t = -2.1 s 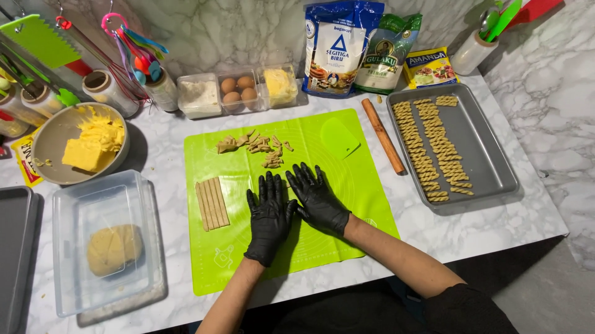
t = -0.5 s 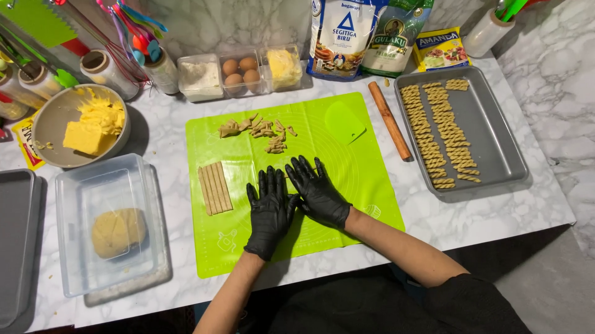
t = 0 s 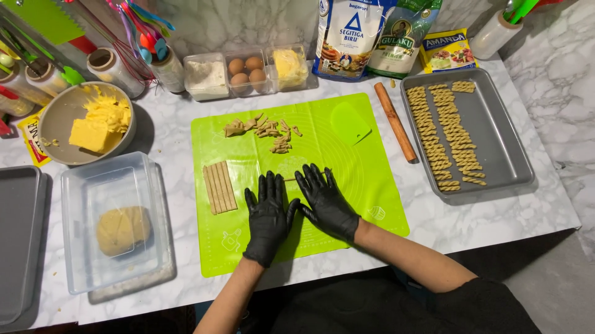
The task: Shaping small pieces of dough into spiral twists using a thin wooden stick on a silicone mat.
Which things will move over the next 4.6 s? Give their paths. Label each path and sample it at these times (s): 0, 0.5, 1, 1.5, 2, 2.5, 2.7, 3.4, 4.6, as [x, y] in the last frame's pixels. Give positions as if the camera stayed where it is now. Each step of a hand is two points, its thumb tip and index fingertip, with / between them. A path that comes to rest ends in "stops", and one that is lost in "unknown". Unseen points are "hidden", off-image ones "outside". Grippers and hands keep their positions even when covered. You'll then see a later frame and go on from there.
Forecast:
dough strip: [290, 179] [293, 180] [293, 174] [296, 170] [297, 176] [295, 179] [296, 179] [306, 161] [298, 153]
left hand: [299, 200]/[280, 175] [304, 206]/[291, 178] [291, 199]/[274, 174] [265, 183]/[269, 171] [264, 179]/[269, 170] [267, 188]/[268, 169] [262, 185]/[263, 175] [304, 159]/[302, 148] [287, 157]/[286, 150]
right hand: [298, 205]/[295, 175] [304, 211]/[291, 178] [309, 184]/[307, 158] [320, 168]/[315, 162] [328, 176]/[318, 171] [327, 185]/[323, 181] [327, 180]/[326, 174] [304, 154]/[305, 137] [304, 156]/[301, 142]

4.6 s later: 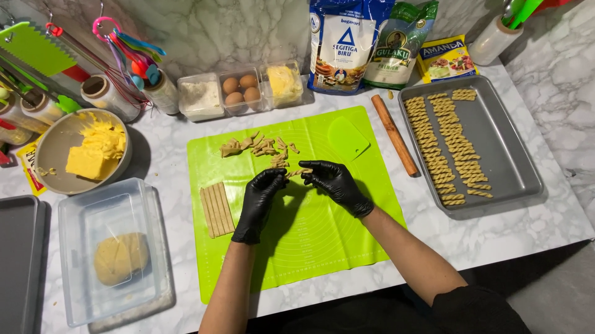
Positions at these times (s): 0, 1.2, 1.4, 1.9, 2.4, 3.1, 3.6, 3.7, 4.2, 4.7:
dough strip: [296, 173] [301, 181] [303, 179] [302, 181] [294, 185] [303, 181] [302, 183] [300, 185] [312, 183] [459, 103]
green plastic dough scraper: [349, 138] [349, 138] [349, 138] [337, 139] [296, 172] [344, 135] stops
left hand: [285, 178]/[283, 170] [292, 185]/[290, 182] [289, 185]/[289, 180] [290, 185]/[288, 183] [290, 186]/[287, 187] [294, 184]/[293, 181] [293, 186]/[291, 184] [293, 185]/[291, 184] [309, 193]/[304, 183] [306, 199]/[304, 192]
right hand: [302, 177]/[299, 163] [307, 176]/[308, 174] [310, 168]/[308, 164] [332, 147]/[341, 128] [297, 182]/[300, 165] [341, 146]/[348, 126] [303, 188]/[302, 180] [302, 185]/[302, 182] [314, 185]/[310, 175] [456, 105]/[456, 97]

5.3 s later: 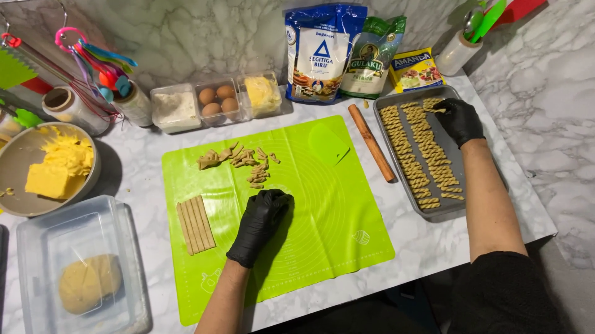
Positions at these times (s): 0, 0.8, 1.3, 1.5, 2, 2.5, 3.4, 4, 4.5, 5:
dough strip: [207, 221] [191, 198] [194, 214] [236, 225] [278, 203] [278, 205] [278, 217] [275, 207] [274, 212] [272, 212]
left hand: [288, 205]/[288, 198] [201, 195]/[196, 189] [220, 209]/[215, 204] [262, 222]/[260, 216] [259, 204]/[257, 202] [280, 220]/[270, 196] [290, 237]/[265, 212] [277, 218]/[256, 196] [283, 228]/[271, 204] [278, 223]/[265, 198]
right hand: [433, 111]/[434, 104] [338, 159]/[333, 152] [272, 237]/[266, 231] [254, 247]/[247, 211] [299, 196]/[297, 190] [280, 213]/[273, 189] [291, 231]/[285, 205] [285, 214]/[284, 186] [280, 228]/[271, 199] [278, 225]/[272, 193]

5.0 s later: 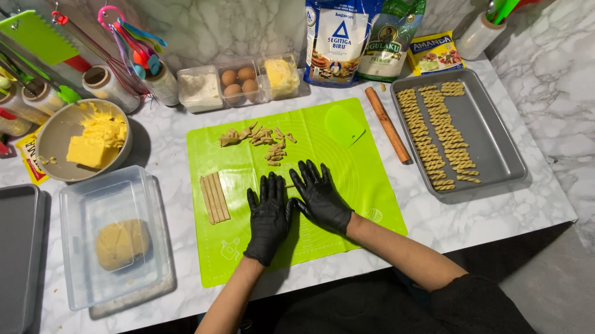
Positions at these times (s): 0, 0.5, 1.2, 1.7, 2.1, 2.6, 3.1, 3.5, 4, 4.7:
dough strip: [290, 186] [286, 190] [289, 185] [288, 178] [290, 187] [291, 177] [293, 180] [292, 181] [291, 175] [289, 163]
left hand: [294, 201]/[282, 177] [291, 206]/[282, 183] [286, 210]/[269, 187] [260, 190]/[261, 181] [260, 193]/[262, 177] [264, 199]/[265, 185] [262, 188]/[261, 186] [265, 193]/[266, 181] [265, 176]/[263, 172] [282, 155]/[284, 150]
right hand: [295, 202]/[289, 172] [291, 207]/[282, 178] [304, 194]/[304, 167] [319, 174]/[315, 170] [326, 190]/[321, 187] [324, 185]/[316, 178] [319, 172]/[318, 166] [321, 186]/[319, 183] [318, 169]/[317, 163] [286, 184]/[288, 145]

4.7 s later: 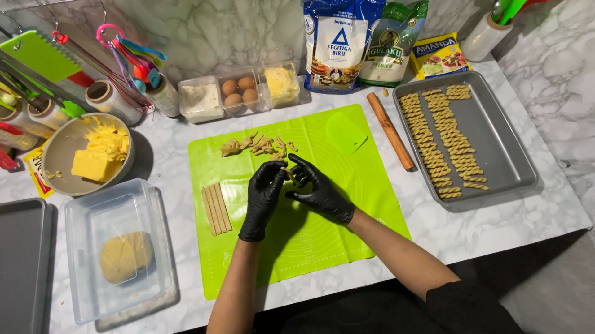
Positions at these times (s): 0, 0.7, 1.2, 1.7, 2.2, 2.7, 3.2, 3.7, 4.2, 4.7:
dough strip: [290, 174] [288, 177] [288, 173] [291, 173] [297, 175] [302, 177] [303, 177] [296, 182] [304, 179] [303, 178]
green plastic dough scraper: [347, 134] [347, 134] [347, 134] [347, 134] [347, 134] [347, 134] [339, 131] [295, 171] [335, 130] [347, 133]
left hand: [284, 167]/[285, 162] [277, 173]/[277, 168] [280, 178]/[276, 165] [280, 176]/[275, 166] [288, 182]/[292, 173] [286, 184]/[287, 177] [290, 185]/[287, 183] [292, 184]/[287, 182] [274, 172]/[271, 171] [295, 181]/[294, 177]
right hand: [288, 196]/[290, 157] [289, 187]/[286, 166] [296, 176]/[293, 163] [296, 176]/[294, 163] [304, 172]/[302, 165] [308, 171]/[306, 169] [334, 142]/[346, 125] [300, 182]/[296, 160] [333, 140]/[341, 122] [308, 180]/[306, 172]

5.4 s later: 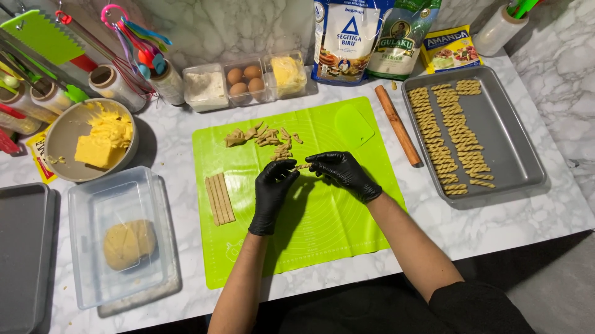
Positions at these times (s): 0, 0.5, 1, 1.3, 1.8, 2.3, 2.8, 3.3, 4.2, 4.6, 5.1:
dough strip: [302, 167] [313, 170] [467, 93] [473, 96] stops
dough strip: [228, 197] [228, 197] [228, 197] [228, 197] [228, 197] [217, 178] [272, 196] [309, 182] [307, 186] [310, 187] [311, 191]
left hand: [301, 173]/[294, 163] [307, 175]/[306, 170] [314, 183]/[315, 176] [313, 182]/[314, 177] [293, 177]/[299, 169] [225, 176]/[222, 176] [278, 187]/[279, 183] [291, 181]/[289, 176] [319, 217]/[302, 190] [317, 201]/[302, 176] [312, 204]/[298, 177]
right hand: [311, 166]/[307, 160] [320, 169]/[314, 158] [472, 94]/[467, 87] [477, 100]/[477, 90] [482, 96]/[482, 89] [368, 140]/[364, 129] [274, 217]/[269, 186] [326, 183]/[323, 174] [318, 209]/[311, 185] [312, 193]/[305, 171] [313, 197]/[310, 168]

